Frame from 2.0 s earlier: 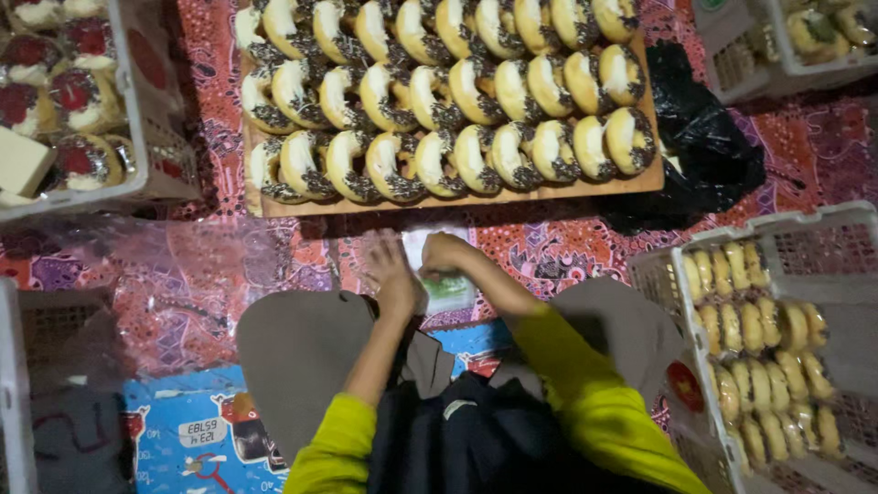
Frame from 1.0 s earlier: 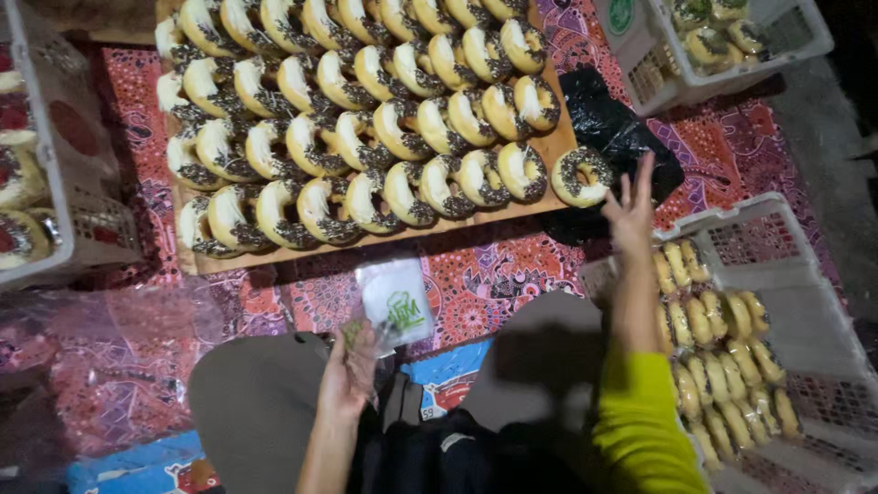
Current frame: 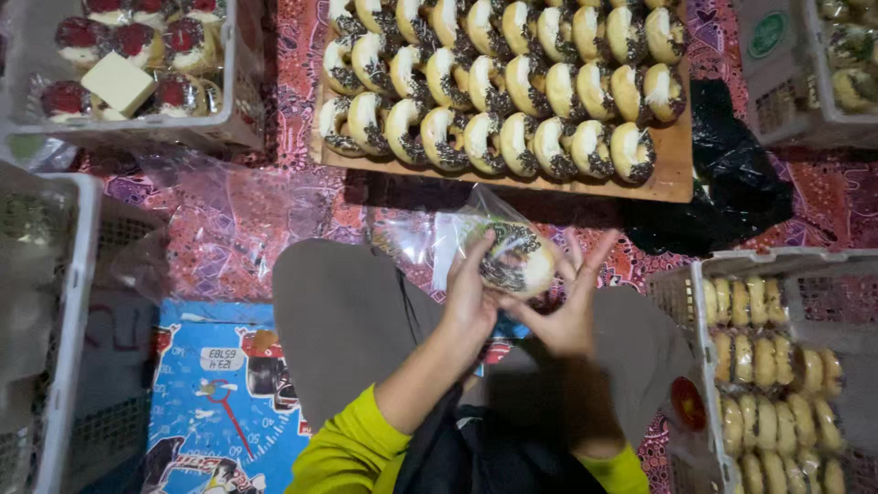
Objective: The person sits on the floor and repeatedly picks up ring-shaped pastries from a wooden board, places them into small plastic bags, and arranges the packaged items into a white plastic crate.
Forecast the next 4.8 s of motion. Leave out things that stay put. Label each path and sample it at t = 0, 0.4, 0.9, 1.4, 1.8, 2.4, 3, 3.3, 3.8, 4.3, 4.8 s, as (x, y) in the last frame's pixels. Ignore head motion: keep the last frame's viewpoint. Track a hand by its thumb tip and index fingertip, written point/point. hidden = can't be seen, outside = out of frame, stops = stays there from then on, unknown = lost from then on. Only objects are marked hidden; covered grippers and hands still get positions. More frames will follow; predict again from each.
cream and chocolate sprinkle donut: (517, 261) (479, 263) (500, 354) (427, 344) (301, 284) (479, 234) (544, 232) stops
cream and chocolate sprinkle donut: (632, 152) (632, 152) (632, 152) (632, 152) (632, 152) (632, 152) (632, 152) (632, 152) (645, 161) (672, 199) (489, 228)
clear bag with green logo: (497, 239) (474, 261) (494, 355) (416, 344) (289, 285) (478, 233) (544, 232) stops
clear bag with green logo: (457, 261) (457, 261) (457, 261) (457, 261) (457, 261) (457, 261) (475, 271) (439, 289) (440, 256) (485, 220) (485, 223)
left hand: (490, 237)/(494, 230) (466, 243)/(459, 243) (481, 337)/(487, 338) (384, 338)/(430, 312) (303, 314)/(296, 314) (412, 295)/(394, 265) (457, 291)/(441, 238) (415, 271)/(432, 268) (416, 250)/(437, 245) (456, 214)/(481, 207) (494, 231)/(491, 224)
right hand: (506, 302)/(616, 236) (506, 278)/(499, 255) (531, 301)/(520, 279) (438, 350)/(432, 327) (350, 288)/(351, 280) (493, 240)/(499, 225) (464, 274)/(477, 271) (494, 309)/(496, 281) (628, 180)/(708, 132) (650, 211)/(762, 216) (495, 270)/(583, 207)

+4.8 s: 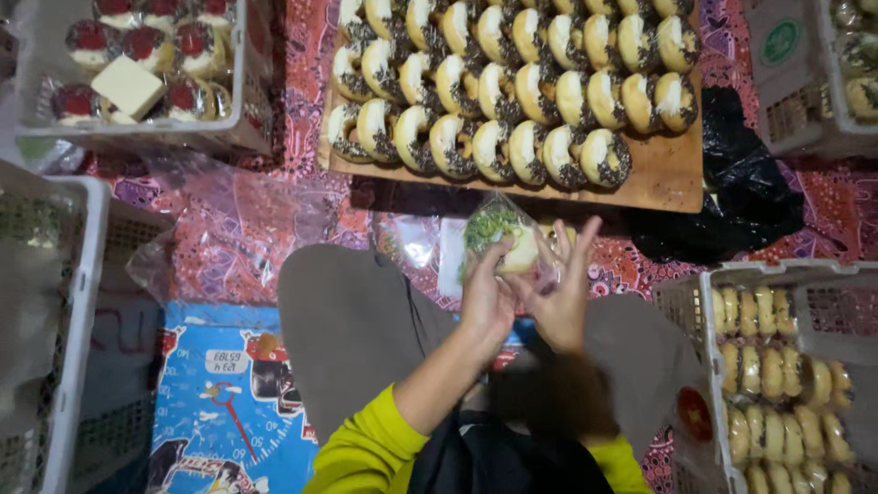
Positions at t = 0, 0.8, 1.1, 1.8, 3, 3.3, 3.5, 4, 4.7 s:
cream and chocolate sprinkle donut: (502, 240) (477, 358) (440, 369) (398, 320) (561, 237) stops
clear bag with green logo: (499, 236) (478, 357) (441, 369) (398, 320) (561, 237) stops
clear bag with green logo: (471, 264) (471, 264) (471, 264) (471, 264) (453, 302) (449, 317) (433, 320) (375, 291) (409, 297)
left hand: (507, 243)/(503, 235) (469, 348)/(484, 343) (380, 339)/(415, 294) (374, 341)/(373, 332) (438, 252)/(461, 252) (425, 244)/(452, 243) (418, 241)/(438, 240) (317, 237)/(342, 238) (432, 257)/(442, 238)
right hand: (506, 284)/(600, 225) (561, 290)/(544, 250) (434, 386)/(435, 337) (419, 313)/(424, 294) (432, 303)/(435, 285) (468, 280)/(462, 263) (480, 273)/(454, 282) (438, 270)/(432, 249) (448, 287)/(421, 272)

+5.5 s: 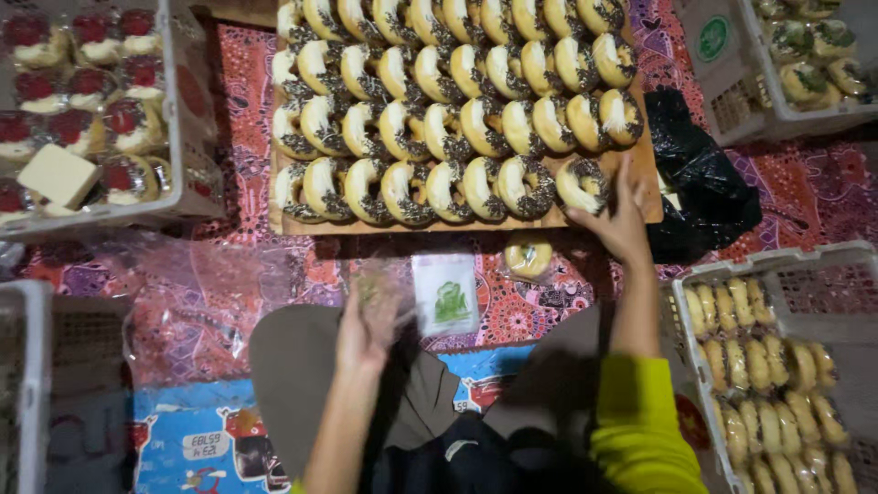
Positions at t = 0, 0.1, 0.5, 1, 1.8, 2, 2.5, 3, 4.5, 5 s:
cream and chocolate sprinkle donut: (528, 257) (528, 257) (528, 257) (528, 257) (528, 257) (528, 257) (528, 257) (528, 257) (816, 291) (857, 358)
cream and chocolate sprinkle donut: (583, 187) (585, 189) (593, 236) (454, 279) (459, 410) (450, 425) (236, 395) (293, 358) (782, 295) (810, 290)
clear bag with green logo: (528, 257) (528, 257) (528, 257) (528, 257) (528, 257) (528, 257) (528, 257) (528, 257) (816, 291) (857, 358)
clear bag with green logo: (373, 295) (364, 303) (442, 261) (449, 273) (457, 413) (449, 426) (236, 396) (293, 358) (783, 294) (810, 290)
left hand: (348, 287)/(371, 279) (339, 294)/(363, 282) (409, 252)/(444, 243) (444, 272)/(459, 266) (453, 399)/(475, 378) (481, 432)/(506, 387) (251, 419)/(247, 418) (262, 417)/(259, 417) (521, 288)/(518, 281) (463, 294)/(461, 292)
right hand: (571, 214)/(639, 155) (580, 222)/(653, 176) (579, 261)/(674, 235) (477, 332)/(548, 252) (539, 352)/(523, 310) (479, 399)/(477, 371) (333, 382)/(321, 370) (332, 385)/(327, 376) (749, 295)/(793, 285) (807, 372)/(832, 371)

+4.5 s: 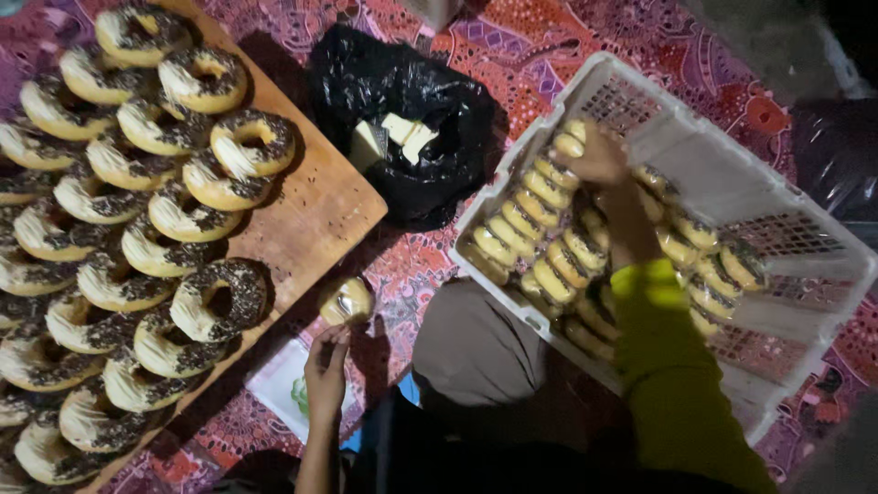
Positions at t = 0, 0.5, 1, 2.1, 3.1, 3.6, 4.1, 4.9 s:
cream and chocolate sprinkle donut: (576, 140) (640, 187) hidden hidden hidden hidden hidden hidden
cream and chocolate sprinkle donut: (221, 299) (221, 299) (221, 299) (221, 299) (221, 299) (221, 299) (266, 440) (268, 463)
clear bag with green logo: (576, 140) (640, 187) hidden hidden hidden hidden hidden hidden
clear bag with green logo: (299, 391) (299, 391) (299, 391) (299, 391) (238, 422) (222, 464) (229, 413) (257, 462)
left hand: (344, 338)/(342, 328) (319, 365)/(321, 358) (283, 374)/(279, 365) (296, 356)/(280, 353) (221, 422)/(242, 393) (207, 461)/(214, 427) (187, 425)/(215, 386) (244, 446)/(250, 421)
right hand: (557, 154)/(586, 114) (640, 194)/(659, 177) (449, 285)/(434, 237) (376, 288)/(378, 283) (245, 360)/(252, 307) (297, 260)/(333, 195) (291, 448)/(291, 359) (230, 447)/(219, 443)

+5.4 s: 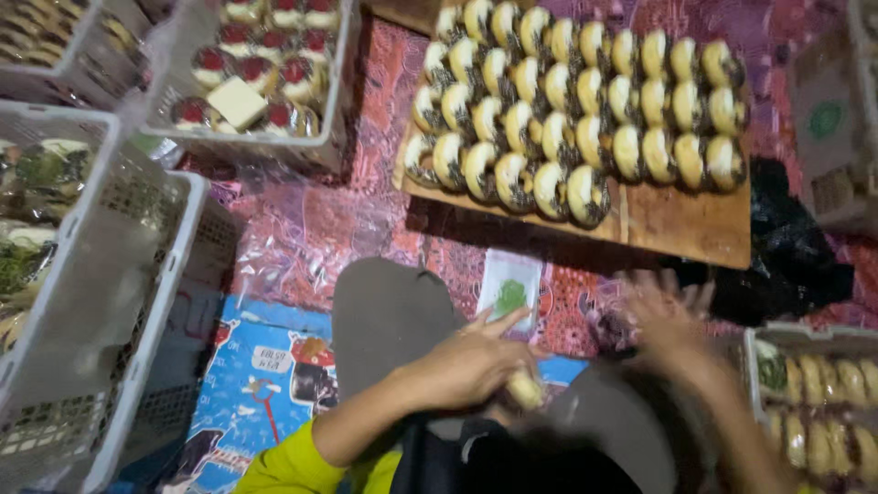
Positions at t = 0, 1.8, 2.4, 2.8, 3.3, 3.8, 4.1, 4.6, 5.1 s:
cream and chocolate sprinkle donut: (521, 391) (599, 256) stops
cream and chocolate sprinkle donut: (587, 195) (587, 195) (587, 195) (621, 186) (619, 248) (561, 248) (532, 228) (515, 296) (525, 293)
clear bag with green logo: (521, 391) (599, 256) stops
clear bag with green logo: (509, 292) (508, 283) (496, 276) (447, 258) (506, 228) (533, 224) (528, 222) (515, 294) (525, 290)
left hand: (525, 370)/(539, 363) (497, 292)/(497, 237) (473, 247)/(494, 256) (430, 242)/(448, 238) (479, 212)/(504, 202) (540, 229)/(542, 223) (538, 238)/(550, 237) (471, 215)/(437, 156) outside
right hand: (567, 375)/(557, 309) (521, 264)/(529, 251) (537, 276)/(558, 254) (601, 200)/(683, 160) (595, 277)/(719, 251) (552, 280)/(655, 226) (543, 265)/(631, 219) (553, 267)/(546, 263) (563, 266)/(552, 261)

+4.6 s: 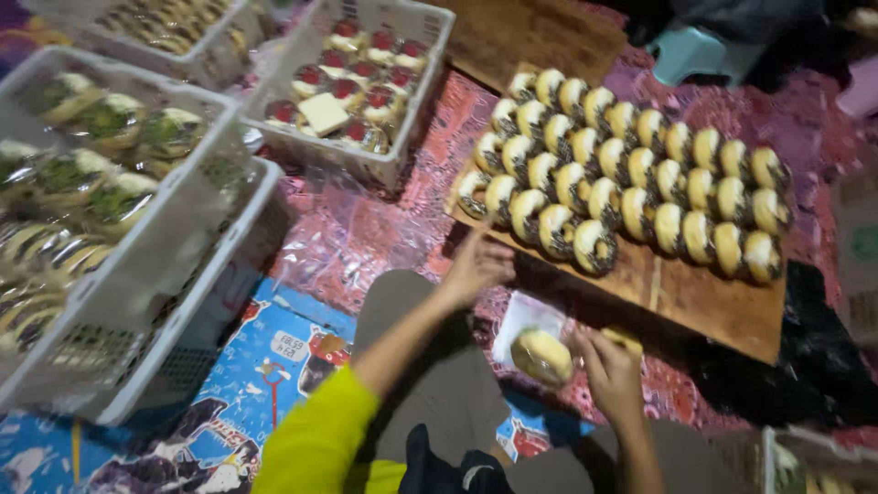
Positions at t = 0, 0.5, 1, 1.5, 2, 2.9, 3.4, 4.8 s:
cream and chocolate sprinkle donut: (542, 357) (551, 362) (535, 377) (533, 421) (452, 362) (637, 342) (645, 343) (645, 343)
cream and chocolate sprinkle donut: (595, 247) (595, 247) (595, 247) (595, 247) (595, 247) (595, 247) (595, 247) (564, 298)
clear bag with green logo: (542, 357) (550, 369) (537, 382) (526, 435) (445, 367) (638, 341) (645, 343) (645, 343)
clear bag with green logo: (524, 327) (524, 327) (524, 327) (524, 327) (524, 327) (524, 327) (554, 337) (538, 258)
left hand: (510, 277)/(488, 219) (509, 18)/outside (533, 327)/(541, 329) (539, 403)/(547, 391) (448, 318)/(450, 309) (521, 356)/(518, 314) (516, 360)/(514, 306) (511, 260)/(532, 262)
right hand: (582, 338)/(575, 333) (592, 341)/(581, 335) (580, 338)/(573, 330) (552, 389)/(548, 362) (495, 329)/(489, 311) (643, 357)/(661, 355) (519, 360)/(530, 354) (552, 334)/(659, 303)

